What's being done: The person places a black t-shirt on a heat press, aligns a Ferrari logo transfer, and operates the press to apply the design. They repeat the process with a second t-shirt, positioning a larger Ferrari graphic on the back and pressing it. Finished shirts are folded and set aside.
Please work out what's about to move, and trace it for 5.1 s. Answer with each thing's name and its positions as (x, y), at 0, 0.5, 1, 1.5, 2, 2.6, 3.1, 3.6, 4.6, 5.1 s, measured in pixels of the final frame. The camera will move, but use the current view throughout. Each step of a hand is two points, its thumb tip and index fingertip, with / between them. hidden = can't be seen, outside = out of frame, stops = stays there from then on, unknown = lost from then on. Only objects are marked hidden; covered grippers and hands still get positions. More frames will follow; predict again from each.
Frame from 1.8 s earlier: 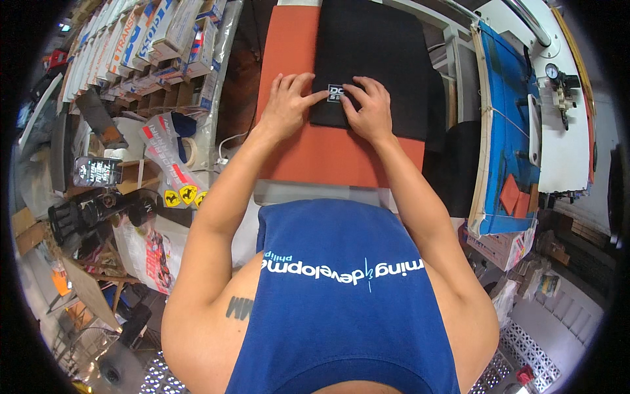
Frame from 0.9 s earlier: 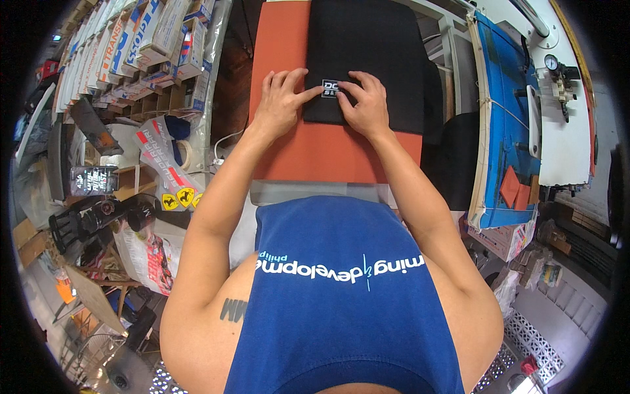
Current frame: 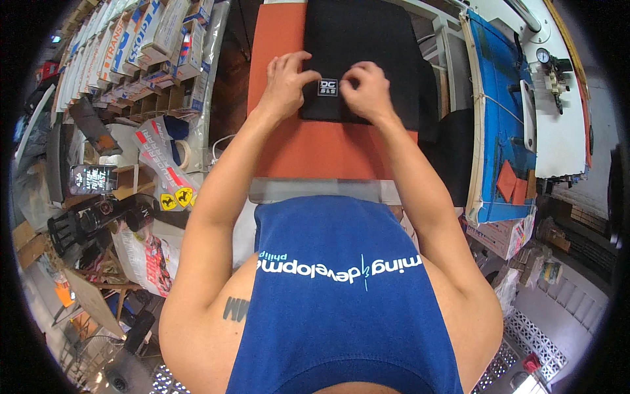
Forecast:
black Ferrari t-shirt with printed back: (448, 158) (448, 158) (448, 158) (448, 158) (448, 158) (448, 158) (476, 182) (428, 323) (444, 368) outside
blue and white heat press head: (517, 113) (518, 112) (505, 106) (426, 100) (386, 94) (368, 85) stops
left hand: (295, 83)/(315, 74) (211, 164)/(212, 154) (262, 240)/(264, 239) (253, 213)/(254, 209) (257, 254)/(255, 253) (348, 213)/(347, 211) (419, 238)/(416, 228) (456, 327)/(460, 337) (493, 369)/(493, 371) (490, 391)/(488, 392)
right hand: (349, 84)/(351, 80) (539, 177)/(542, 186) (530, 162)/(533, 172) (451, 156)/(529, 152) (405, 163)/(471, 138) (497, 159)/(496, 158) (503, 137)/(501, 134) (452, 313)/(438, 322) outside outside

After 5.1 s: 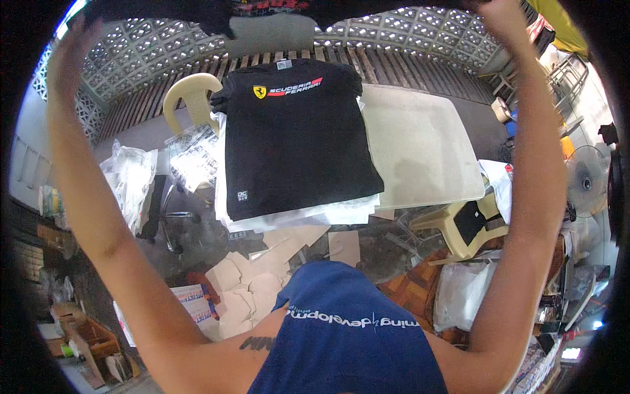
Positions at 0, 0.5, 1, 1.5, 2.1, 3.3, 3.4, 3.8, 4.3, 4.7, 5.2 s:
black Ferrari t-shirt with printed back: (276, 10) (297, 132) (340, 143) (340, 143) hidden hidden hidden hidden hidden hidden hidden
translucent plastic bag of film sheets: (461, 295) (461, 295) (461, 295) (461, 295) (461, 295) (468, 306) (468, 303) (480, 314) (483, 320) stops
left hand: (109, 53)/(113, 49) (204, 219)/(212, 201) (384, 237)/(388, 235) (379, 267)/(377, 266) (455, 259)/(453, 258) (465, 281)/(460, 281) (464, 284)/(459, 283) (473, 295)/(468, 294) (432, 320)/(430, 318) (439, 287)/(437, 284) (494, 366)/(493, 366)
right hand: (478, 6)/outside (398, 195)/(394, 186) (427, 315)/(429, 313) outside outside outside outside outside outside outside outside

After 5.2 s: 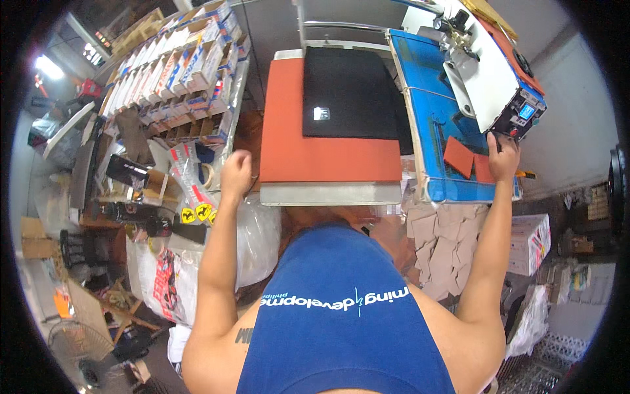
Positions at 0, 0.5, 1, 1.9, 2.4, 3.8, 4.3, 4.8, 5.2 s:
black Ferrari t-shirt: (349, 94) (361, 83) (342, 104) (309, 129) (309, 129) (328, 139) (417, 177) (423, 242) (331, 201)
blue and white heat press head: (463, 103) (483, 103) stops
small square logo label: (321, 114) (332, 81) (242, 148) hidden hidden hidden hidden hidden hidden
clear transfer backing strip: hidden hidden (362, 48) (348, 102) (462, 46) hidden hidden hidden hidden
left hand: (248, 160)/(248, 159) (315, 81)/(312, 77) (196, 158)/(189, 157) (288, 152)/(287, 139) (298, 150)/(294, 131) (263, 117)/(282, 124) (390, 153)/(414, 127) (304, 207)/(292, 192) (226, 204)/(221, 188)
right hand: (489, 134)/(494, 135) (397, 132)/(419, 117) (433, 181)/(425, 170) (332, 99)/(331, 93) (438, 70)/(433, 65) (354, 220)/(353, 217) (438, 212)/(432, 183) (520, 223)/(521, 214) (452, 198)/(456, 193)

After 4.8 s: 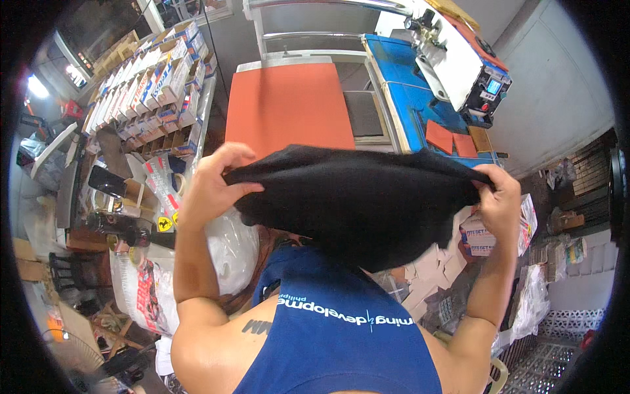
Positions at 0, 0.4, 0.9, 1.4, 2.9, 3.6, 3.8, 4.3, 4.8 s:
black Ferrari t-shirt: (359, 202) (273, 179) (258, 154) (270, 138) (288, 128) (291, 126) (285, 120) (289, 131) (287, 152)
left hand: (252, 190)/(240, 176) (188, 196)/(183, 182) (178, 178)/(178, 168) (170, 171)/(171, 162) (220, 70)/(219, 71) (264, 76)/(263, 72) (244, 120)/(237, 108) (205, 194)/(207, 196) (214, 199)/(219, 199)
right hand: (480, 182)/(478, 171) (405, 173)/(408, 167) (397, 149)/(399, 147) (417, 136)/(418, 133) (356, 57)/(357, 59) (315, 75)/(325, 69) (337, 119)/(352, 111) (380, 176)/(373, 172) (392, 181)/(386, 183)

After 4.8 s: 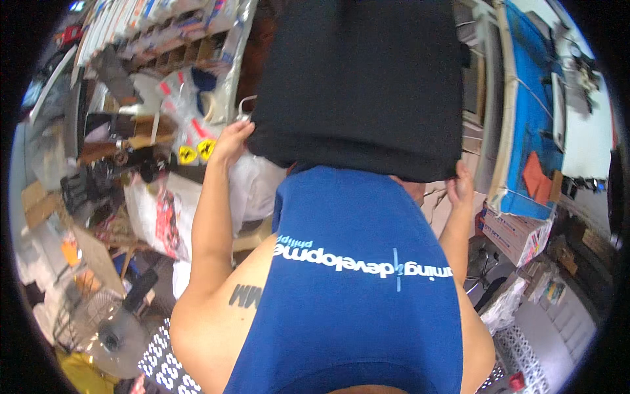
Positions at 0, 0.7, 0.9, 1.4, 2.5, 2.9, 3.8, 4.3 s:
black Ferrari t-shirt: (359, 89) (367, 81) (367, 66) (360, 63) stops
large Ferrari race car transfer sheet: (162, 217) (162, 217) (162, 217) (162, 217) (162, 217) (162, 217) (162, 217) (166, 239)
roll of masking tape: hidden hidden hidden hidden (151, 187) (151, 187) (149, 178) (150, 153)
left hand: (252, 127)/(258, 126) (254, 128)/(261, 129) (267, 81)/(288, 90) (243, 4)/(252, 4) (238, 117)/(237, 116) (207, 213)/(198, 220) (148, 183)/(147, 185) (157, 198)/(156, 200)
right hand: (459, 161)/(451, 156) (440, 156)/(435, 153) (446, 110)/(424, 111) (475, 55)/(473, 53) (470, 82)/(478, 82) (393, 51)/(395, 37) (391, 61)/(393, 46) (391, 61)/(391, 46)

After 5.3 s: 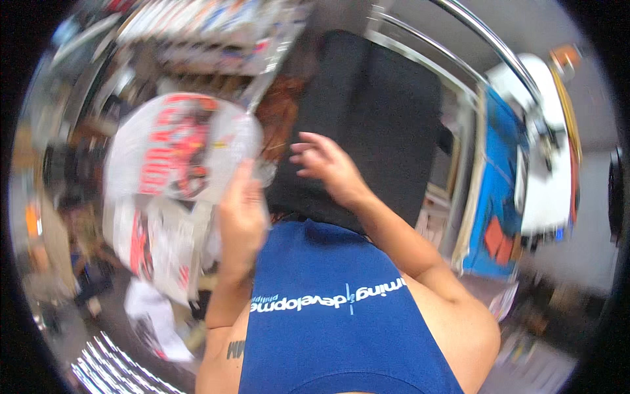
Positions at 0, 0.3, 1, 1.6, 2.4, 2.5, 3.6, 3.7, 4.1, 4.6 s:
large Ferrari race car transfer sheet: (182, 148) (342, 144) (371, 138) (374, 131) (375, 131) (375, 132) (374, 139) (375, 138) (376, 129) (375, 126)
left hand: (248, 185)/(243, 167) (342, 193)/(345, 174) (335, 166)/(341, 145) (326, 151)/(334, 132) (327, 146)/(335, 128) (328, 145)/(336, 127) (328, 135)/(335, 119) (328, 135)/(335, 119) (325, 136)/(332, 121) (323, 143)/(330, 126)
right hand: (311, 152)/(305, 143) (383, 168)/(379, 163) (403, 189)/(414, 176) (401, 184)/(413, 169) (402, 180)/(414, 166) (402, 178)/(414, 164) (404, 188)/(410, 179) (403, 188)/(411, 179) (402, 190)/(409, 181) (400, 194)/(408, 184)

